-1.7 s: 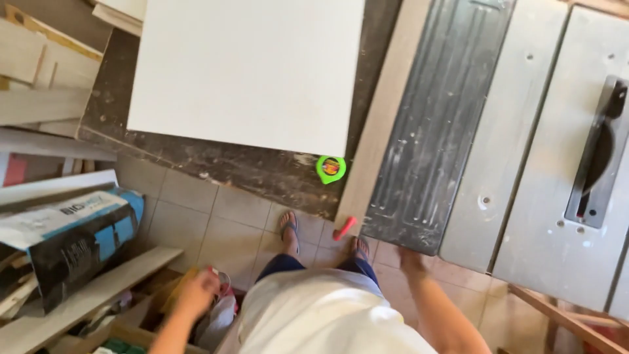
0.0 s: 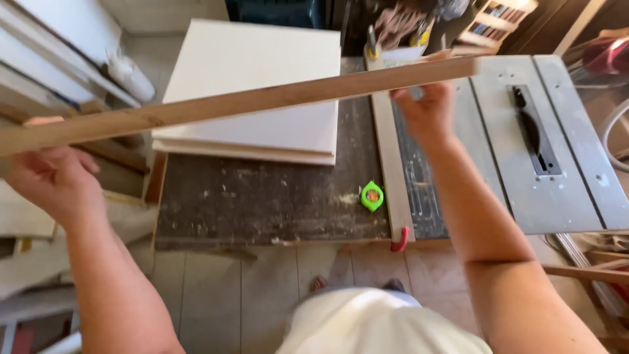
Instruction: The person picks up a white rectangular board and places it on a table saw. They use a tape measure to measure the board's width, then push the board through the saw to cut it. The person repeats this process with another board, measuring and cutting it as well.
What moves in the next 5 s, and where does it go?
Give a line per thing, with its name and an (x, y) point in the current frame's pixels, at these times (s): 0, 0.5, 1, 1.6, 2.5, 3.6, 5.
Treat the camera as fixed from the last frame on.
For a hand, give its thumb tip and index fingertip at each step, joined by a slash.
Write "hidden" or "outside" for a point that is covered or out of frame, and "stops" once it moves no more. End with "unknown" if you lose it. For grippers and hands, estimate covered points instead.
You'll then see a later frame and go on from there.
white rectangular board: (241, 103) (273, 155) (300, 199) (395, 255) (402, 263) (403, 250) (403, 243)

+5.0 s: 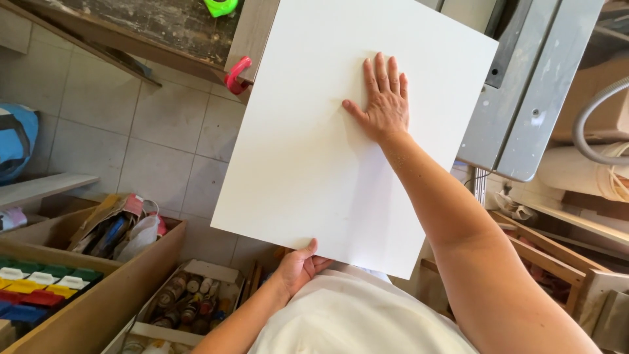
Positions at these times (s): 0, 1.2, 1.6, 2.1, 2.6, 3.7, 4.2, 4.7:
white rectangular board: (349, 128) (355, 119) (359, 115) (356, 107) (363, 93) (372, 87) (382, 81) (382, 85)
left hand: (317, 238)/(332, 243) (320, 232)/(333, 235) (321, 229)/(331, 228) (321, 223)/(331, 220) (313, 242)/(338, 182) (320, 215)/(343, 155) (329, 196)/(350, 135) (338, 183)/(359, 118)
right hand: (344, 99)/(367, 59) (348, 89)/(372, 48) (350, 84)/(375, 43) (351, 75)/(377, 34) (354, 69)/(380, 29) (364, 229)/(358, 169) (374, 214)/(368, 148) (371, 201)/(374, 126)

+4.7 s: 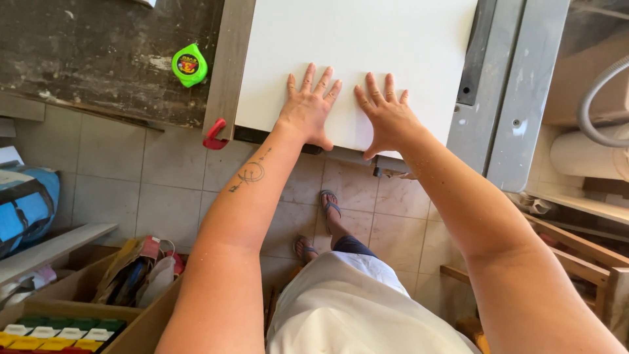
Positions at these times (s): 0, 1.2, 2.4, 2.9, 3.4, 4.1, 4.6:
white rectangular board: (356, 44) (385, 24) outside outside outside (476, 46) (366, 78)
left hand: (330, 150)/(340, 82) (331, 130)/(340, 60) (351, 102)/(363, 29) (353, 100)/(364, 23) (361, 97)/(372, 18) (367, 147)/(383, 138) (293, 146)/(303, 124)
right hand: (365, 163)/(356, 87) (371, 142)/(358, 65) (398, 56)/(395, 20) unknown

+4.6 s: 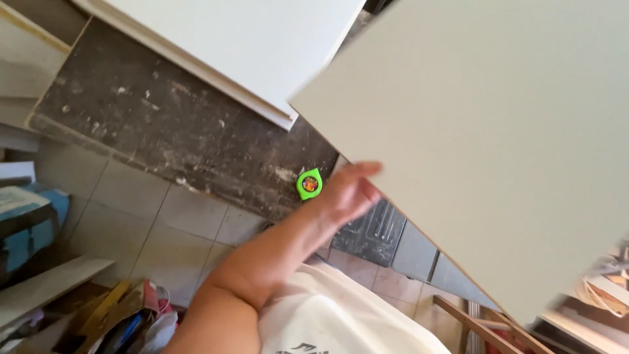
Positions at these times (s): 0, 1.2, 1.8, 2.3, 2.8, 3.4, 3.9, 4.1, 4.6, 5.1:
white rectangular board: (491, 128) (265, 68) (241, 91) stops
green tape measure: (310, 184) (366, 217) (299, 252) (299, 238) (327, 223) (332, 226) (330, 228) (338, 218) (363, 117) (365, 125)
left hand: (379, 172)/(385, 157) (238, 170)/(240, 161) (282, 247)/(288, 242) (154, 159)/(153, 151) (119, 115)/(117, 109) (122, 120)/(117, 115) (116, 123)/(112, 116) (104, 111)/(99, 102) (195, 146)/(189, 131) (198, 151)/(190, 133)
right hand: (583, 110)/(600, 94) (351, 236)/(367, 199) (289, 256)/(293, 237) (289, 234)/(285, 227) (313, 206)/(311, 214) (311, 204)/(305, 214) (308, 206)/(302, 217) (314, 193)/(312, 201) (348, 109)/(348, 119) (345, 114)/(343, 121)

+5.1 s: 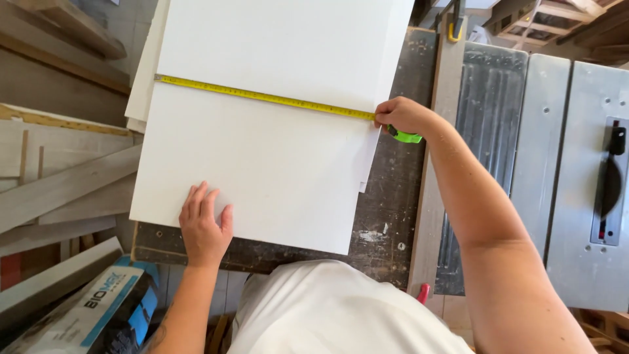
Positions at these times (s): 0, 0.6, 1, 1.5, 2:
green tape measure: (405, 134) (407, 124) (419, 49) (422, 28) (416, 35)
left hand: (231, 206)/(217, 191) (231, 203)/(219, 189) (232, 200)/(221, 185) (228, 195)/(217, 181) (229, 192)/(216, 178)
right hand: (375, 118)/(374, 126) (380, 106)/(378, 114) (394, 26)/(393, 40) (408, 4)/(401, 18) (402, 12)/(395, 24)

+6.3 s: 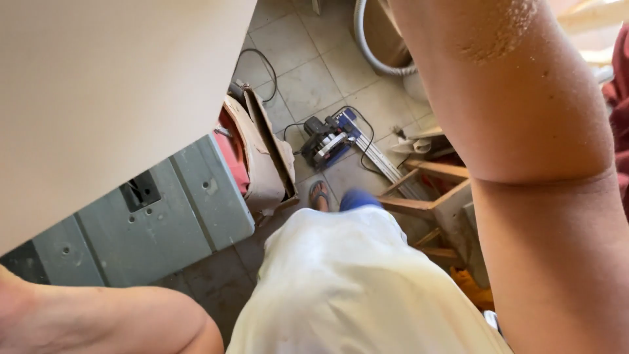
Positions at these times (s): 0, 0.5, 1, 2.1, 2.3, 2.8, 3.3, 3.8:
white rectangular board: (98, 88) outside outside outside outside (14, 26) (34, 16) (18, 8)

